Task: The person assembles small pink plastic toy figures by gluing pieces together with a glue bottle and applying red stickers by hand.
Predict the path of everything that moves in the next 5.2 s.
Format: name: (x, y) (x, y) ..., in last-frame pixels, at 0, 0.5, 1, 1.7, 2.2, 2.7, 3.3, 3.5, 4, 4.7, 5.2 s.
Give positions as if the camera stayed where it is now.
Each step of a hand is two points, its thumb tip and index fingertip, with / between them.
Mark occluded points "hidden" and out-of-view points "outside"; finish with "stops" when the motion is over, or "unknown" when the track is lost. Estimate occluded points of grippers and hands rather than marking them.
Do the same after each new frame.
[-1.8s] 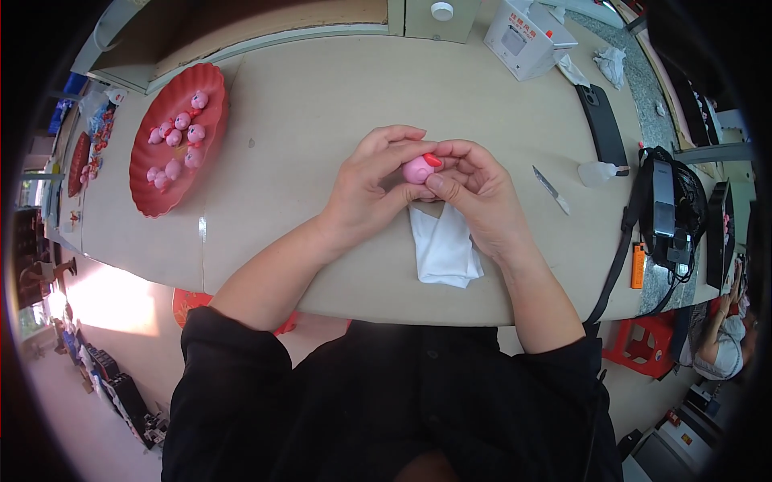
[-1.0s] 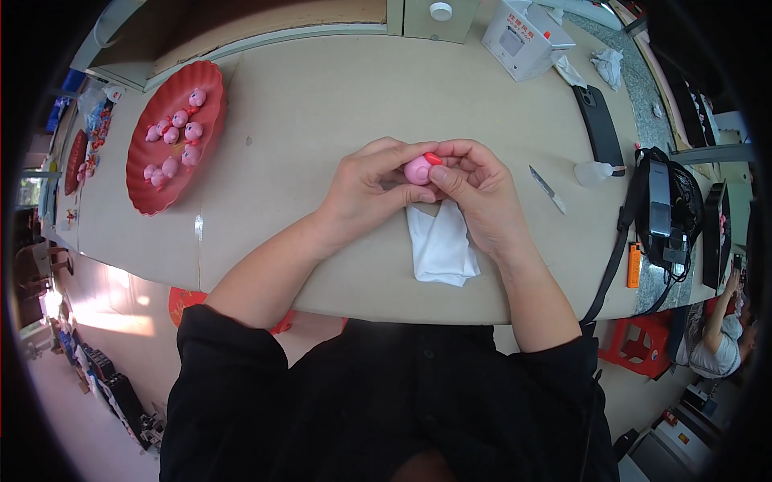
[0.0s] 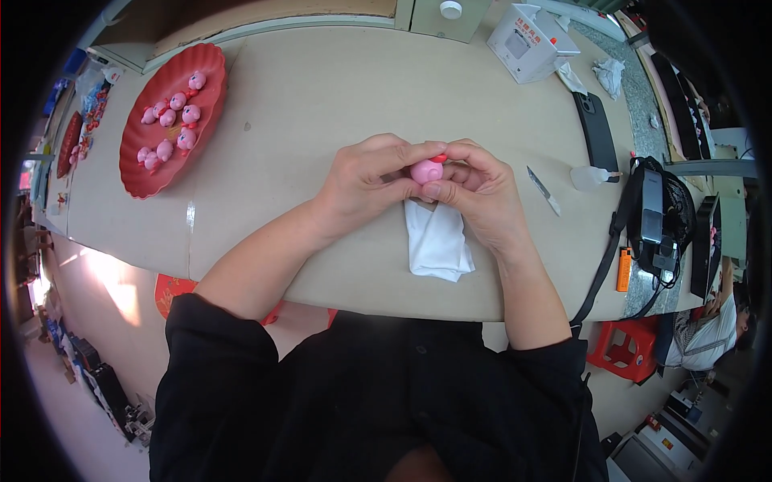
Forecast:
pink toy figure with red feet: (427, 170) (428, 165) (407, 124) (414, 136) (421, 148) (424, 152) (425, 160) (423, 155) (426, 157) (418, 142) (418, 142)
small red sanding pad: hidden hidden (444, 182) (474, 151) (466, 142) (460, 154) (437, 153) (445, 141) (438, 149) (460, 157) (456, 152)
left hand: (421, 185)/(442, 148) (423, 183)/(441, 144) (414, 146)/(416, 108) (418, 150)/(430, 122) (426, 169)/(435, 133) (429, 172)/(436, 141) (432, 176)/(440, 148) (428, 173)/(436, 144) (429, 171)/(438, 145) (423, 158)/(430, 131) (421, 161)/(428, 127)
right hand: (431, 186)/(431, 156) (433, 180)/(430, 153) (432, 201)/(440, 173) (466, 152)/(467, 145) (475, 145)/(462, 141) (464, 149)/(457, 146) (445, 140)/(436, 149) (451, 135)/(438, 145) (448, 135)/(437, 146) (463, 134)/(448, 139) (437, 150)/(433, 139)

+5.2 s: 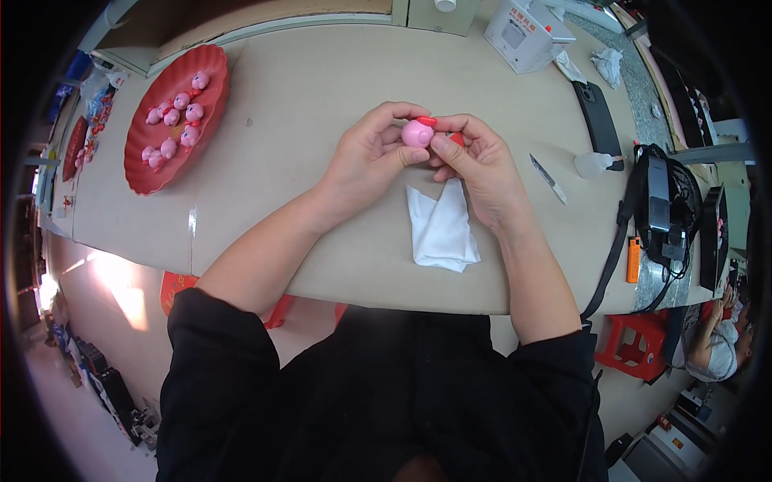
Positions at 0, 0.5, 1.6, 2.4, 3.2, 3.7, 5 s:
pink toy figure with red feet: (417, 133) (422, 138) (423, 134) (422, 145) (433, 154) (428, 143) (429, 141)
small red sanding pad: (456, 141) (455, 151) (455, 155) hidden (449, 156) (450, 148) (456, 144)
left hand: (422, 151)/(427, 117) (421, 156)/(428, 116) (428, 156)/(433, 112) (428, 165)/(440, 120) (427, 173)/(447, 132) (433, 170)/(436, 118) (433, 163)/(438, 115)
right hand: (437, 139)/(432, 129) (422, 156)/(432, 127) (431, 161)/(438, 131) (432, 152)/(421, 142) (436, 161)/(429, 143) (433, 165)/(432, 126) (439, 155)/(434, 127)

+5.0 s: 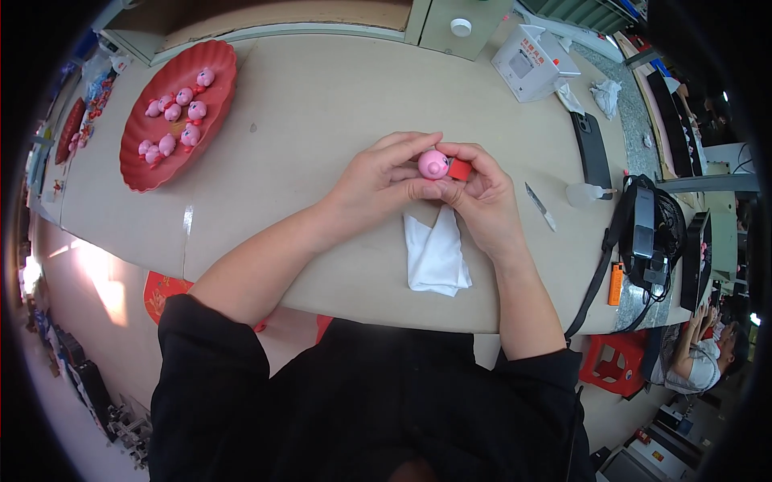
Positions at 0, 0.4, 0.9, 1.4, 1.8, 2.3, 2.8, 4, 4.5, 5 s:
pink toy figure with red feet: (433, 164) (428, 161) (429, 157) (430, 159) (427, 153) (421, 150) (420, 149) (428, 149) (213, 95) hidden
small red sanding pad: (458, 170) (461, 159) (448, 161) (448, 157) (452, 149) (452, 151) (443, 152) (457, 151) (492, 149) (480, 169)
left hand: (435, 186)/(443, 139) (429, 180)/(441, 140) (428, 176)/(439, 140) (430, 174)/(440, 144) (433, 170)/(436, 146) (431, 163)/(430, 147) (430, 159)/(430, 147) (435, 170)/(440, 130) (228, 98)/(222, 80) (306, 1)/outside
right hand: (441, 179)/(438, 151) (457, 163)/(455, 136) (452, 160)/(449, 155) (457, 145)/(445, 152) (461, 139)/(449, 144) (462, 137)/(452, 143) (450, 144)/(438, 140) (450, 155)/(442, 135) (490, 148)/(489, 139) (479, 169)/(480, 160)

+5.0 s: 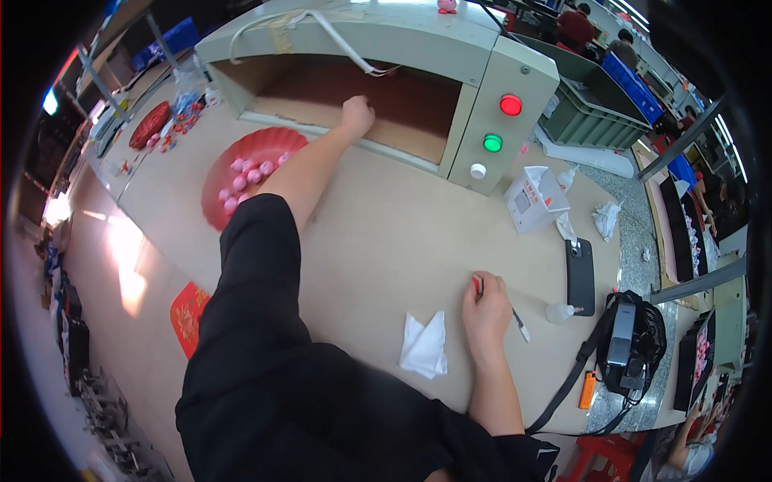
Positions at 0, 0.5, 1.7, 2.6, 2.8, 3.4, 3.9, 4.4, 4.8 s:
pink toy figure with red feet: hidden hidden (411, 133) (456, 269) (454, 270) (457, 274) (453, 280) stops
small red sanding pad: (478, 286) (477, 304) (483, 283) (495, 270) stops
left hand: (374, 111)/(372, 109) (393, 71)/(393, 71) (416, 141)/(408, 131) (457, 287)/(460, 259) (453, 289)/(458, 262) (453, 296)/(466, 257) (452, 299)/(467, 267) (451, 298)/(466, 270) (447, 291)/(461, 272)
right hand: (478, 285)/(480, 278) (474, 298)/(479, 287) (480, 282)/(486, 274) (477, 270)/(464, 259) (474, 270)/(460, 262) (480, 265)/(457, 276) (477, 265)/(452, 286) (474, 267)/(449, 288) (472, 266)/(446, 288)

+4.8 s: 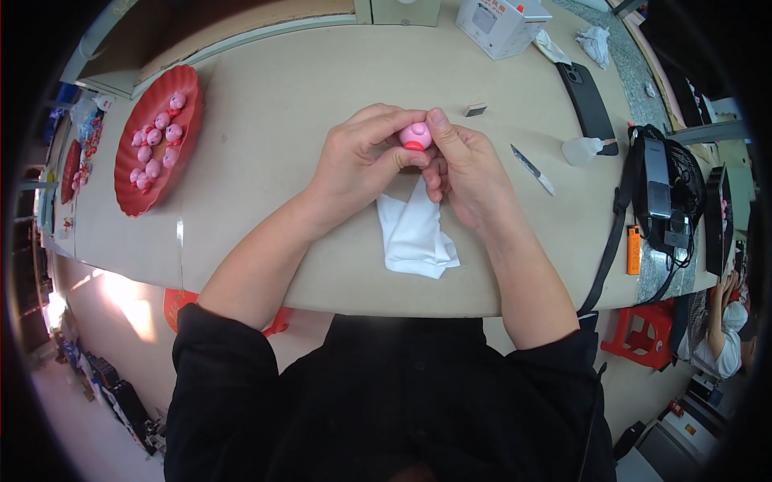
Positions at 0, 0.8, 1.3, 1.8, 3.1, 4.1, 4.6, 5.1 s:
translucent glue bottle: (580, 151) (580, 151) (580, 151) (580, 151) (580, 151) (580, 151) (612, 135) (519, 130)
left hand: (419, 153)/(429, 121) (423, 159)/(424, 116) (423, 154)/(430, 108) (417, 149)/(426, 112) (422, 167)/(432, 129) (422, 166)/(430, 127) (425, 164)/(431, 129) (428, 172)/(432, 133)
right hand: (441, 107)/(415, 150) (437, 114)/(417, 149) (447, 106)/(433, 159) (442, 125)/(430, 137) (433, 152)/(427, 151) (593, 191)/(616, 186) (614, 134)/(616, 121) (537, 122)/(523, 118)

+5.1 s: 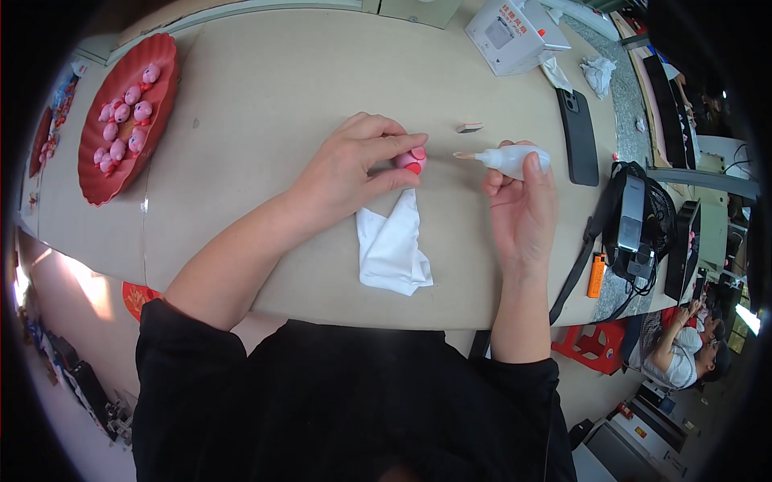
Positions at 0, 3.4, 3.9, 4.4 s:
translucent glue bottle: (516, 160) (499, 174) stops
right hand: (535, 155)/(521, 145) (492, 174)/(505, 164) unknown

